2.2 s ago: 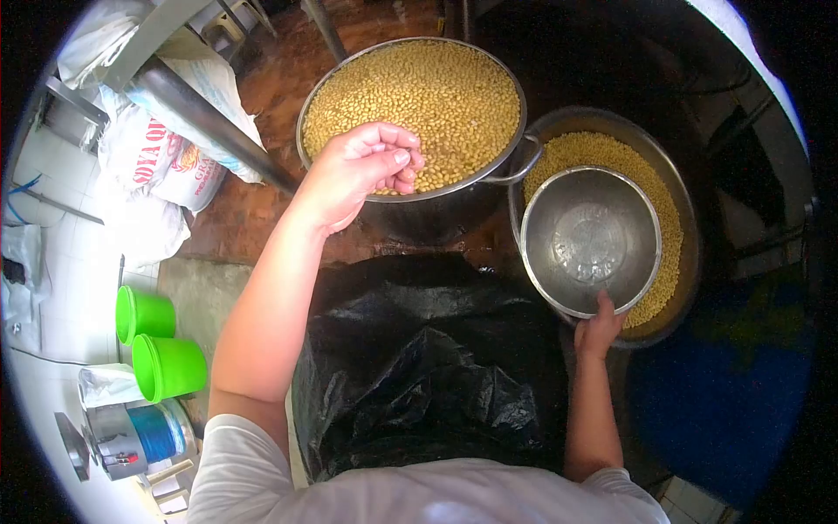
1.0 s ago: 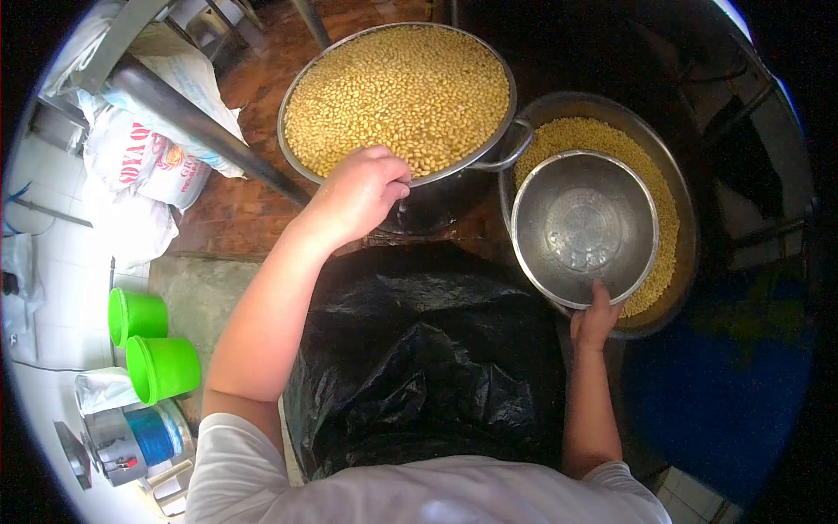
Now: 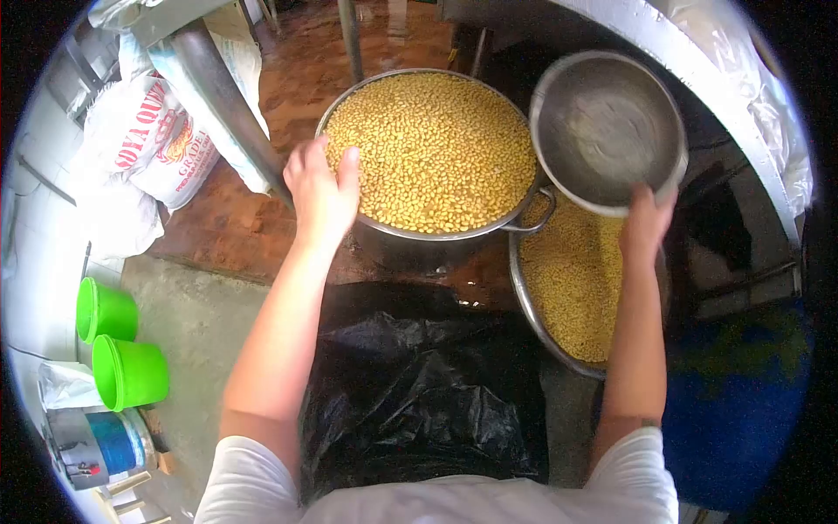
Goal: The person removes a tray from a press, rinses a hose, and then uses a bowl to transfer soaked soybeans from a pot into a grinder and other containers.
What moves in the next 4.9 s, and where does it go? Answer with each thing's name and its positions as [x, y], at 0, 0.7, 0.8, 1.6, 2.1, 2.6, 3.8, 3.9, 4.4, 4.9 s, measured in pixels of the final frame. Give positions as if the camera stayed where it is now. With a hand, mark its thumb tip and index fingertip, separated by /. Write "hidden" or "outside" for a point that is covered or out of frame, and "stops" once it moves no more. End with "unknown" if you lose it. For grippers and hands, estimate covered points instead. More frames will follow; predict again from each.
small steel strainer bowl: [608, 132] [484, 93] [489, 95] [623, 133] [679, 178] [468, 83] [585, 122] [633, 149] [687, 197] [478, 85]
left hand: [357, 151]/[336, 136] [368, 131]/[331, 129] stops
right hand: [640, 180]/[667, 164] [515, 114]/[530, 85] [518, 119]/[526, 98] [650, 185]/[650, 174] [703, 226]/[726, 182] [510, 111]/[520, 69] [615, 174]/[606, 170] [654, 201]/[652, 192] [705, 245]/[724, 204] [518, 109]/[527, 67]

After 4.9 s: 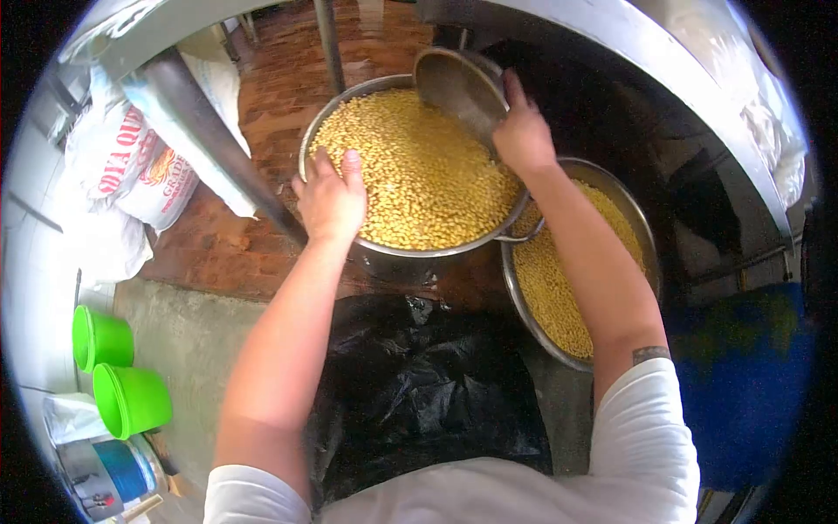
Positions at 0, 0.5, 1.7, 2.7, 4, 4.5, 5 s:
small steel strainer bowl: [465, 94] [450, 139] [655, 207] [432, 150] [676, 211] [488, 83] [429, 164]
right hand: [506, 117]/[514, 73] [474, 151]/[470, 152] [682, 255]/[692, 212] [454, 159]/[455, 163] [692, 260]/[703, 219] [552, 126]/[572, 79] [451, 167]/[463, 160]

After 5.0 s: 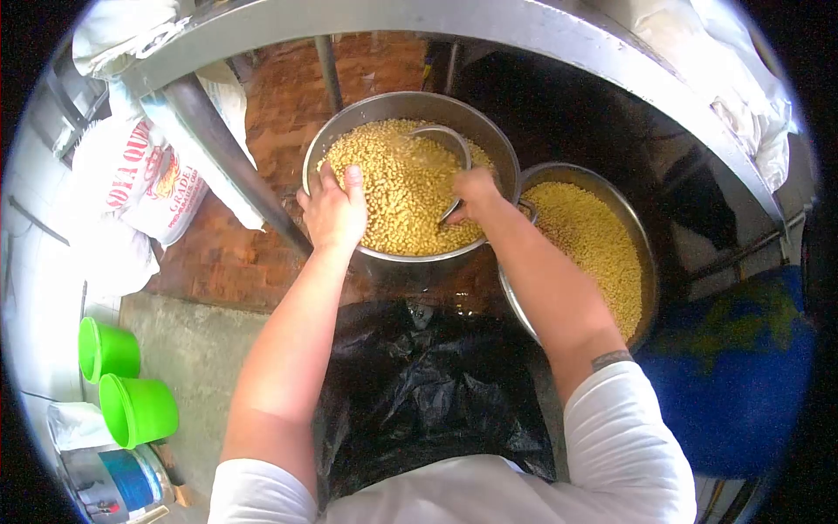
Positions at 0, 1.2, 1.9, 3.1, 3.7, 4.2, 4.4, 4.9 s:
small steel strainer bowl: [426, 176] [645, 197] [612, 179] [384, 154] stops
right hand: [445, 177]/[457, 170] [677, 233]/[690, 199] [640, 230]/[658, 213] [489, 318]/[485, 311] [508, 338]/[513, 333] [498, 327]/[504, 323] [499, 336]/[502, 329] [593, 349]/[607, 337]

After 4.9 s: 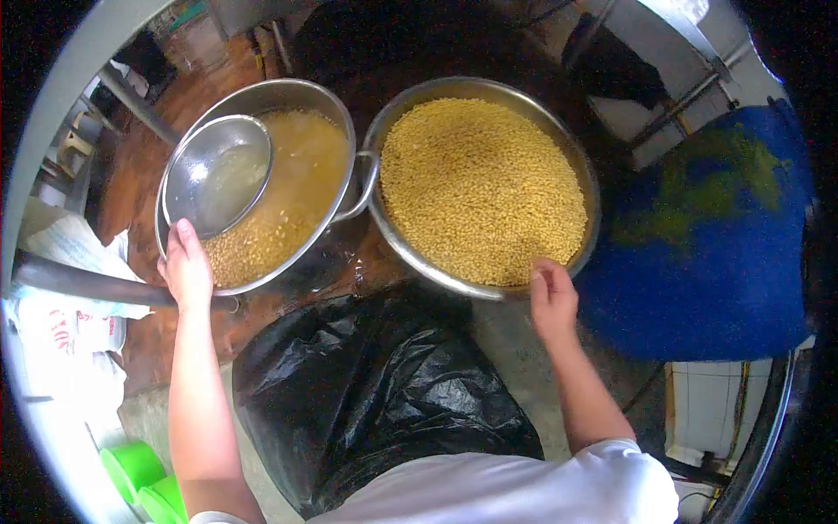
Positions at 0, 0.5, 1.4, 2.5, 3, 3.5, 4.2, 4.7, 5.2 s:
small steel strainer bowl: [217, 177] [217, 177] [215, 176] [248, 192] [233, 165] [292, 101] [545, 82] [334, 57] [250, 178]
left hand: [183, 220]/[176, 220] [183, 218]/[176, 222] [183, 217]/[159, 225] [180, 220]/[161, 227] [175, 221]/[161, 224] [163, 227]/[156, 230] [175, 221]/[166, 225] stops
right hand: [528, 276]/[543, 255] [569, 251]/[563, 259] [250, 168]/[260, 170] [266, 173]/[277, 176] [277, 172]/[274, 170] [354, 131]/[351, 127] [594, 122]/[587, 71] [445, 74]/[437, 4] [289, 138]/[281, 113]

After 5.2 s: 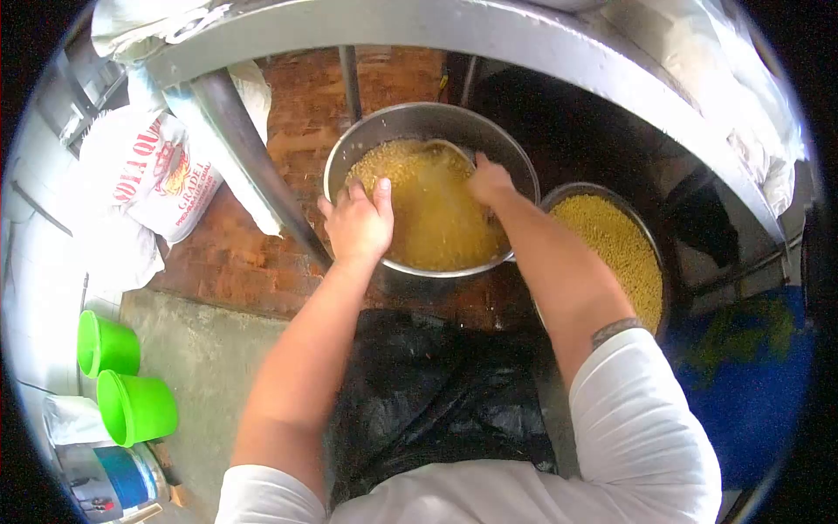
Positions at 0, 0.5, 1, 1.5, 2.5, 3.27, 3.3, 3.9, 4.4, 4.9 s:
small steel strainer bowl: [429, 183] [435, 197] [485, 165] [692, 239] [743, 275] [432, 190] [429, 192] [499, 179] [718, 253] [693, 252]
left hand: [384, 180]/[352, 178] [380, 178]/[339, 169] [375, 177]/[338, 167] [378, 179]/[345, 168] [383, 180]/[352, 169] [384, 181]/[348, 175] [385, 182]/[348, 175] [377, 178]/[345, 171] [381, 179]/[350, 172] [382, 181]/[353, 171]
right hand: [480, 173]/[479, 148] [471, 199]/[474, 211] [509, 194]/[500, 195] [663, 253]/[660, 240] [718, 283]/[740, 250] [467, 183]/[476, 167] [465, 186]/[477, 177] [526, 199]/[520, 190] [700, 259]/[701, 246] [676, 274]/[689, 238]

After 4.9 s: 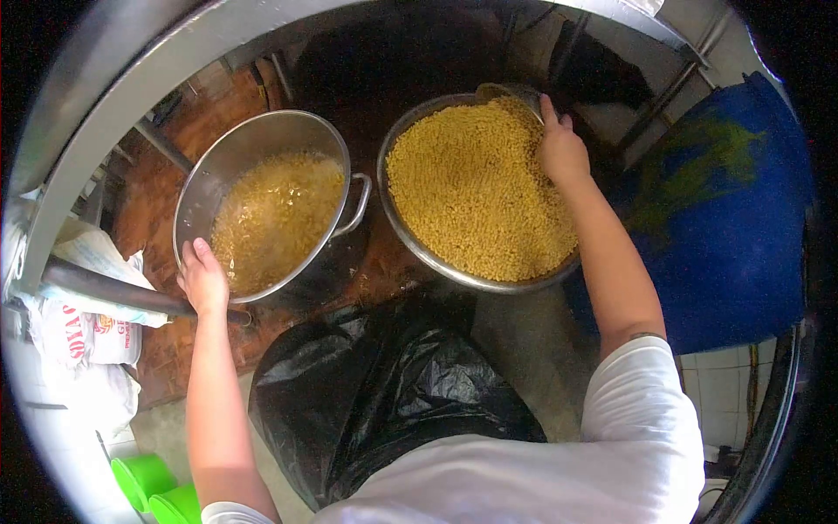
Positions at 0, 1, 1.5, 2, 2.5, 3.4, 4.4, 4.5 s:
small steel strainer bowl: [517, 107] [548, 94] [351, 98] [282, 198] stops
right hand: [555, 140]/[550, 93] [589, 142]/[598, 92] [402, 117]/[398, 125] [495, 156]/[534, 137] [456, 138]/[470, 119] [378, 240]/[381, 233] [342, 263]/[340, 258] [308, 205]/[304, 196]

